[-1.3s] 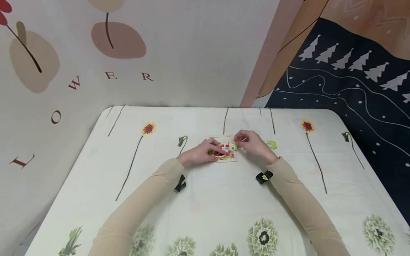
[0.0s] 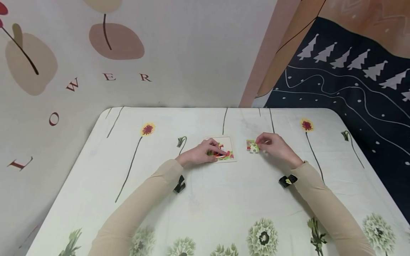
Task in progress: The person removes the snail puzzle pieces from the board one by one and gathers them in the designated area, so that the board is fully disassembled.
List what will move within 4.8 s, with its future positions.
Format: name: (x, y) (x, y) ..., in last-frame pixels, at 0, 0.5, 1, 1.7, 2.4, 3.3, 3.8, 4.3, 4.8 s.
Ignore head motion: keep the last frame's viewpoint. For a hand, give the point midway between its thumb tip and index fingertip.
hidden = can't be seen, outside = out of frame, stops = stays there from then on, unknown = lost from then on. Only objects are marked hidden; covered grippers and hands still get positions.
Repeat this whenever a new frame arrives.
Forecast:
green and white puzzle edge piece: (254, 148) (261, 150) (269, 151) (273, 154) stops
right hand: (252, 144) (260, 146) (268, 147) (272, 150) (271, 150) (271, 150) (269, 148) (252, 146) (235, 145)

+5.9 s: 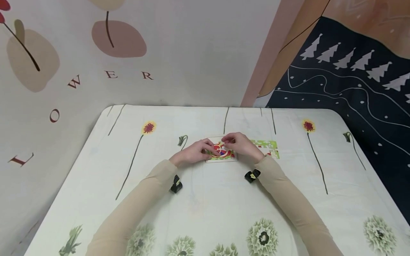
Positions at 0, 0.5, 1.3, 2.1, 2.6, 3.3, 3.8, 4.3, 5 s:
red and yellow puzzle center piece: (222, 149) (222, 148) (222, 147) (227, 147) (237, 148) (250, 148) (258, 149) (263, 151) (264, 152)
right hand: (217, 143) (216, 144) (217, 142) (223, 141) (234, 142) (247, 143) (255, 144) (260, 147) (261, 149)

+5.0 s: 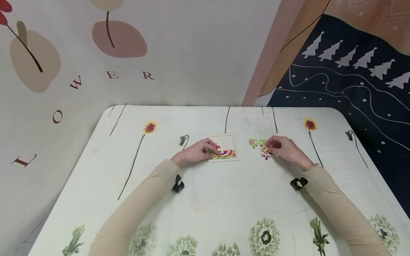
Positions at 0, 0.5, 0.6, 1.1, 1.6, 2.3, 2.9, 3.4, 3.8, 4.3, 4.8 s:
right hand: (262, 148) (262, 148) (262, 148) (262, 148) (257, 145) (238, 144) (223, 145) (214, 144) stops

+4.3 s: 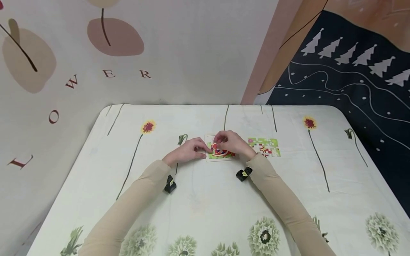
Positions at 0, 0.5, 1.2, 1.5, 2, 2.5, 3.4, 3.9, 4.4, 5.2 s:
green puzzle edge piece with red patch: (214, 146) (214, 146) (216, 146) (220, 145) (230, 146) (240, 146) (251, 149) (253, 150) stops
right hand: (210, 144) (210, 143) (213, 143) (218, 142) (228, 143) (238, 143) (248, 145) (250, 146) stops

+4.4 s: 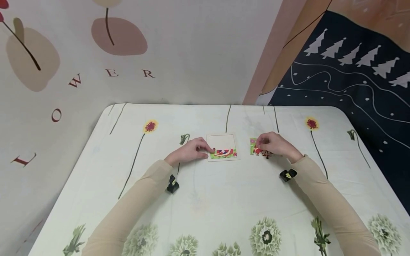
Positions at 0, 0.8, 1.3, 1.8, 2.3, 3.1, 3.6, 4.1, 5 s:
left hand: (205, 155) (206, 155) (204, 151) (204, 152) (204, 151) (214, 152) stops
right hand: (252, 146) (253, 147) (251, 145) (250, 144) (237, 145) (227, 147) (227, 146) (228, 145) (233, 144)

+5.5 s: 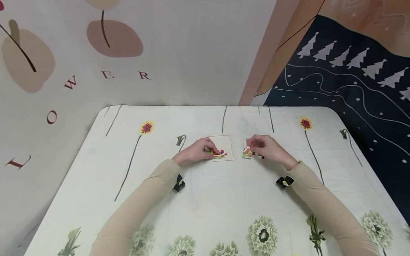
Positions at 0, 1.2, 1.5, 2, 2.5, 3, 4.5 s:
green and orange puzzle corner piece: (247, 153) (270, 158) (274, 160) stops
right hand: (244, 148) (266, 152) (269, 154) (270, 157) (271, 156) (272, 161) (262, 154)

